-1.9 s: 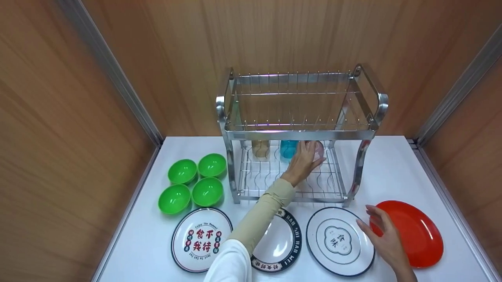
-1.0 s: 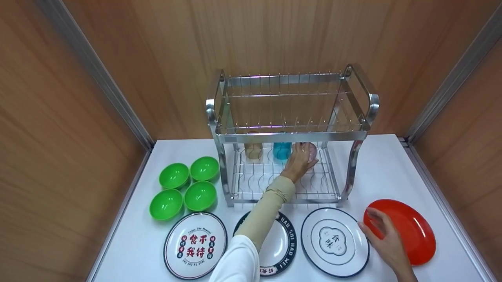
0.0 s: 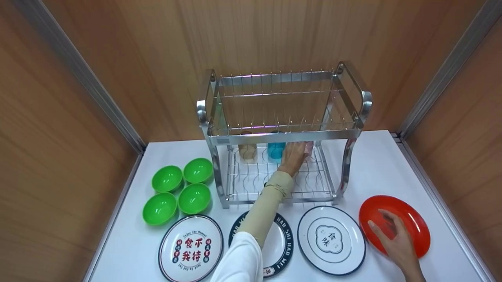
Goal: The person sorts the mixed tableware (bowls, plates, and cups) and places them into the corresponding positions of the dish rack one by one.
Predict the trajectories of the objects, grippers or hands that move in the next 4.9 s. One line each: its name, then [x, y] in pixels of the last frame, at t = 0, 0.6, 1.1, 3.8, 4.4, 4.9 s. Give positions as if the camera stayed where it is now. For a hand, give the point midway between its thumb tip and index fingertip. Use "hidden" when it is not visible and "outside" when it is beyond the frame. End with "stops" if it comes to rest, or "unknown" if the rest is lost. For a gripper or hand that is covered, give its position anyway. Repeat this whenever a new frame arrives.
left hand: [304, 143] [305, 141] [304, 142] [299, 152] [297, 162] [298, 170]
right hand: [371, 218] [385, 220] [403, 229] unknown

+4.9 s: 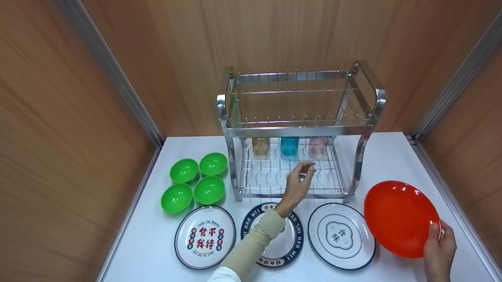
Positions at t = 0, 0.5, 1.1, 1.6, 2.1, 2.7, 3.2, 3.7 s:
red plate: [402, 219] [387, 217] [364, 212] [350, 206] [334, 195] [315, 187] [309, 179] hidden
left hand: [310, 166] [317, 179] [328, 189] [329, 192] [316, 187] [299, 184] [290, 183] unknown
right hand: [432, 219] [415, 210] [388, 199] [372, 191] [359, 183] [356, 173] [348, 173] unknown

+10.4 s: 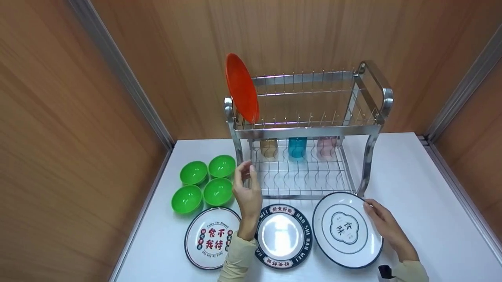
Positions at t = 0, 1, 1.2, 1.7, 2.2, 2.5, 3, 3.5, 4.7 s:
white plate with black flower outline: [346, 229] [333, 217] [329, 214] [323, 209] [320, 207] [319, 206] [316, 205] [310, 202] [286, 176]
left hand: [249, 165] [280, 186] [286, 190] [301, 197] [295, 196] [299, 196] [298, 195] [292, 193] [264, 175]
right hand: [360, 202] [348, 189] [345, 187] [339, 184] [338, 182] [340, 181] [341, 181] [348, 180] [342, 193]

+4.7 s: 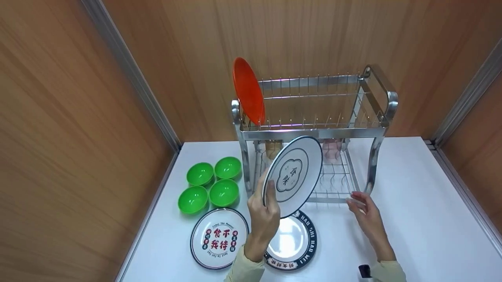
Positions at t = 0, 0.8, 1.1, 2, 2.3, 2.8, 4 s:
white plate with black flower outline: [291, 176] [269, 155] [265, 150] [238, 133] [234, 125] [240, 113] hidden
left hand: [269, 176] [246, 161] [241, 156] [217, 149] [214, 142] [220, 124] unknown
right hand: [347, 196] [321, 213] [314, 219] [307, 227] stops

